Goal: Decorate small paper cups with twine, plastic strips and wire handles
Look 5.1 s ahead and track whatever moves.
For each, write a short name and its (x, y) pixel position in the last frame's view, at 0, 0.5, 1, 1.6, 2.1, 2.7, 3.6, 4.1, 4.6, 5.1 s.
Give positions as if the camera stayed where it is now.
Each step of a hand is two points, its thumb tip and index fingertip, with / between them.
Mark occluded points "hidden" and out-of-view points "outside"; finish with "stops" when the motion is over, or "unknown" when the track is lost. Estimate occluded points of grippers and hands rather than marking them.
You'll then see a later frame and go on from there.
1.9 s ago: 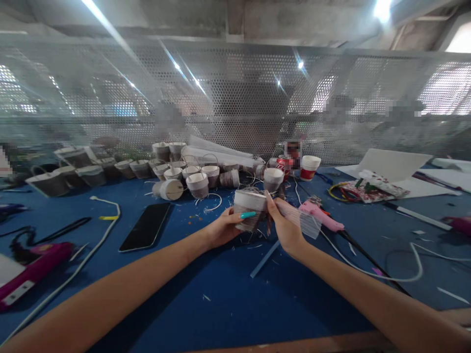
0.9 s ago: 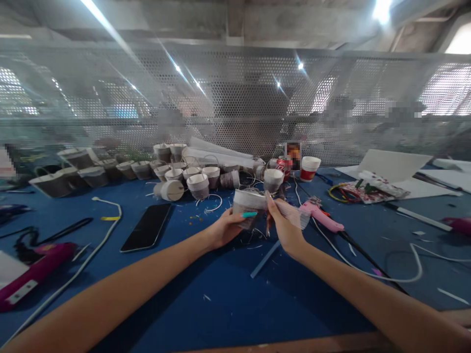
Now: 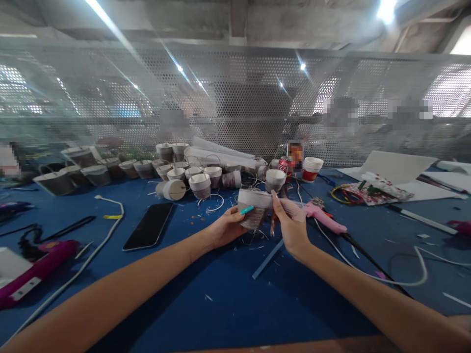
translucent white plastic strip: (280, 204) (278, 207) (269, 204) (265, 202) (260, 204) (258, 206) (253, 206) (252, 208) stops
left hand: (247, 216)/(255, 206) (246, 216)/(260, 209) (250, 221)/(258, 209) (247, 220)/(258, 210) (251, 220)/(253, 196) (248, 216)/(245, 204) (255, 225)/(244, 203) (254, 227)/(244, 203) (255, 229)/(243, 206) (255, 231)/(243, 206)
right hand: (274, 199)/(270, 209) (272, 202)/(273, 220) (271, 201)/(266, 208) (273, 200)/(270, 210) (273, 200)/(267, 206) (272, 201)/(270, 218) (272, 200)/(270, 216) (270, 201)/(270, 219) stops

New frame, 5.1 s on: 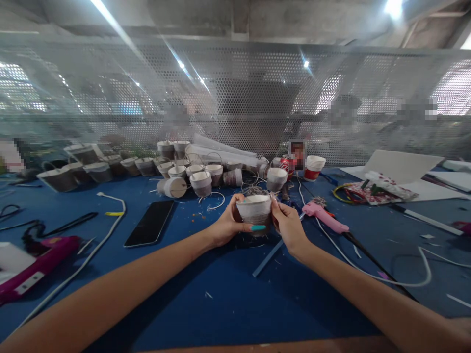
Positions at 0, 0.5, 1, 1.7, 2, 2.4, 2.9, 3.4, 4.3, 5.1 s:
twine-wrapped paper cup: (254, 214) (249, 214) (249, 215) (255, 209) (263, 208) (265, 211) (262, 216) (261, 215) (252, 204) (246, 201)
translucent white plastic strip: (254, 209) (250, 219) (249, 216) (255, 212) (257, 207) (257, 209) (254, 215) (253, 214) (243, 204) (237, 201)
pink hot glue gun: (323, 215) (323, 215) (323, 215) (323, 215) (323, 215) (323, 215) (323, 215) (323, 215) (323, 215) (313, 206)
left hand: (256, 230)/(244, 204) (257, 234)/(253, 195) (256, 228)/(254, 199) (259, 229)/(251, 191) (259, 225)/(248, 206) (261, 230)/(258, 225) (260, 234)/(254, 232) (259, 233)/(252, 232) (255, 220)/(246, 222) (248, 211)/(246, 205)
right hand: (270, 199)/(274, 218) (262, 208)/(265, 223) (262, 206)/(264, 221) (262, 206)/(259, 207) (260, 210)/(264, 205) (255, 219)/(261, 207) (253, 222)/(258, 211) (252, 222)/(257, 210) (291, 201)/(292, 191) (306, 206)/(330, 203)

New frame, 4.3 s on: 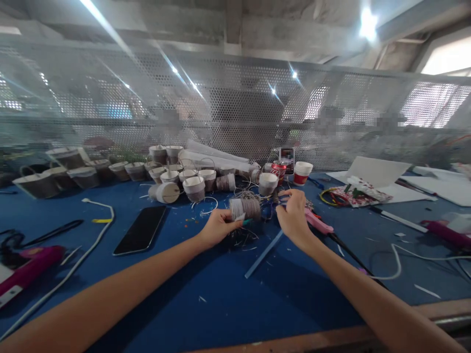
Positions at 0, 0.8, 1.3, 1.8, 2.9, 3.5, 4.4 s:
pink hot glue gun: (315, 220) (302, 210) (289, 191) (285, 202) (277, 211) (280, 210) (277, 213)
left hand: (248, 223)/(239, 226) (241, 215)/(239, 210) (241, 215)/(240, 210) (244, 218)/(240, 216) (245, 220)/(238, 225) stops
right hand: (281, 205)/(282, 196) (295, 210)/(317, 206) (282, 192)/(282, 205) (288, 196)/(276, 208) (264, 220)/(270, 229) (267, 217)/(272, 229) (266, 224)/(272, 238)

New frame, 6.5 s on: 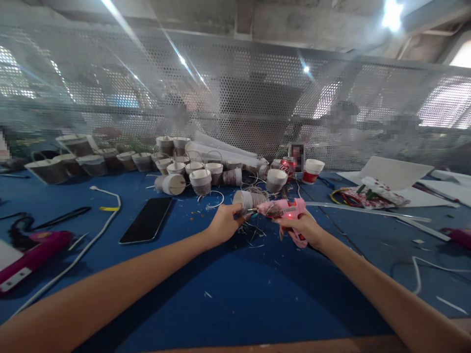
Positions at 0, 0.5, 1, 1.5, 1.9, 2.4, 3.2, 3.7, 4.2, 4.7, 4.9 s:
right hand: (274, 220)/(282, 233) (273, 221)/(282, 233) (275, 224)/(283, 232) (278, 226)/(286, 232) (281, 225)/(289, 229) (281, 222)/(288, 225) (278, 226)/(281, 231) (281, 225)/(288, 230) (282, 223)/(289, 226) (281, 224)/(287, 227) (276, 223)/(278, 223)

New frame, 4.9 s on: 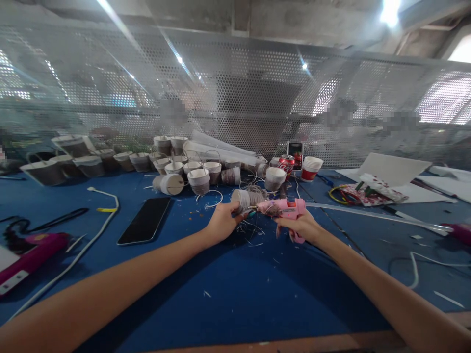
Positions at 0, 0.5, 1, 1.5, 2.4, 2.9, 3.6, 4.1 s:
twine-wrapped paper cup: (245, 200) (246, 200) (245, 200) (246, 199) (246, 200) (243, 199) (239, 197) (253, 206)
pink hot glue gun: (288, 209) (287, 210) (287, 210) (285, 210) (284, 211) (284, 212) (318, 194) (350, 223)
left hand: (247, 214)/(239, 219) (249, 213)/(242, 218) (248, 214)/(240, 219) (246, 215)/(241, 219) (248, 216)/(240, 220) (246, 212)/(234, 219) (241, 206)/(236, 209) (252, 220)/(247, 222)
right hand: (275, 221)/(277, 221) (278, 222)/(285, 224) (275, 222)/(279, 225) (276, 223)/(281, 227) (274, 222)/(280, 226) (275, 221)/(283, 228) (316, 201)/(331, 194) (312, 199)/(320, 190)

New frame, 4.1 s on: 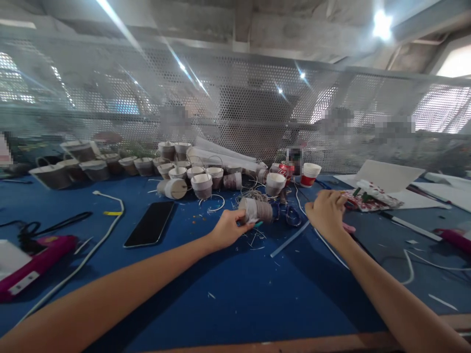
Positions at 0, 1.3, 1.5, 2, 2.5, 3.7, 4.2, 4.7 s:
twine-wrapped paper cup: (255, 211) (227, 193) (227, 193) (230, 193) (231, 194) stops
translucent white plastic strip: (249, 210) (221, 195) (222, 194) (224, 194) stops
pink hot glue gun: (346, 227) (312, 214) stops
thin wire piece: hidden hidden hidden hidden hidden hidden (267, 189) (279, 172)
left hand: (254, 224)/(249, 226) (233, 197)/(230, 191) (234, 198)/(231, 191) (235, 199)/(232, 191) (236, 200)/(233, 192) stops
right hand: (312, 204)/(318, 196) (272, 193)/(271, 188) (270, 186)/(270, 188) (275, 200)/(270, 196) (269, 201)/(265, 193) (281, 202)/(272, 197) (270, 186)/(268, 188) (272, 167)/(276, 171)

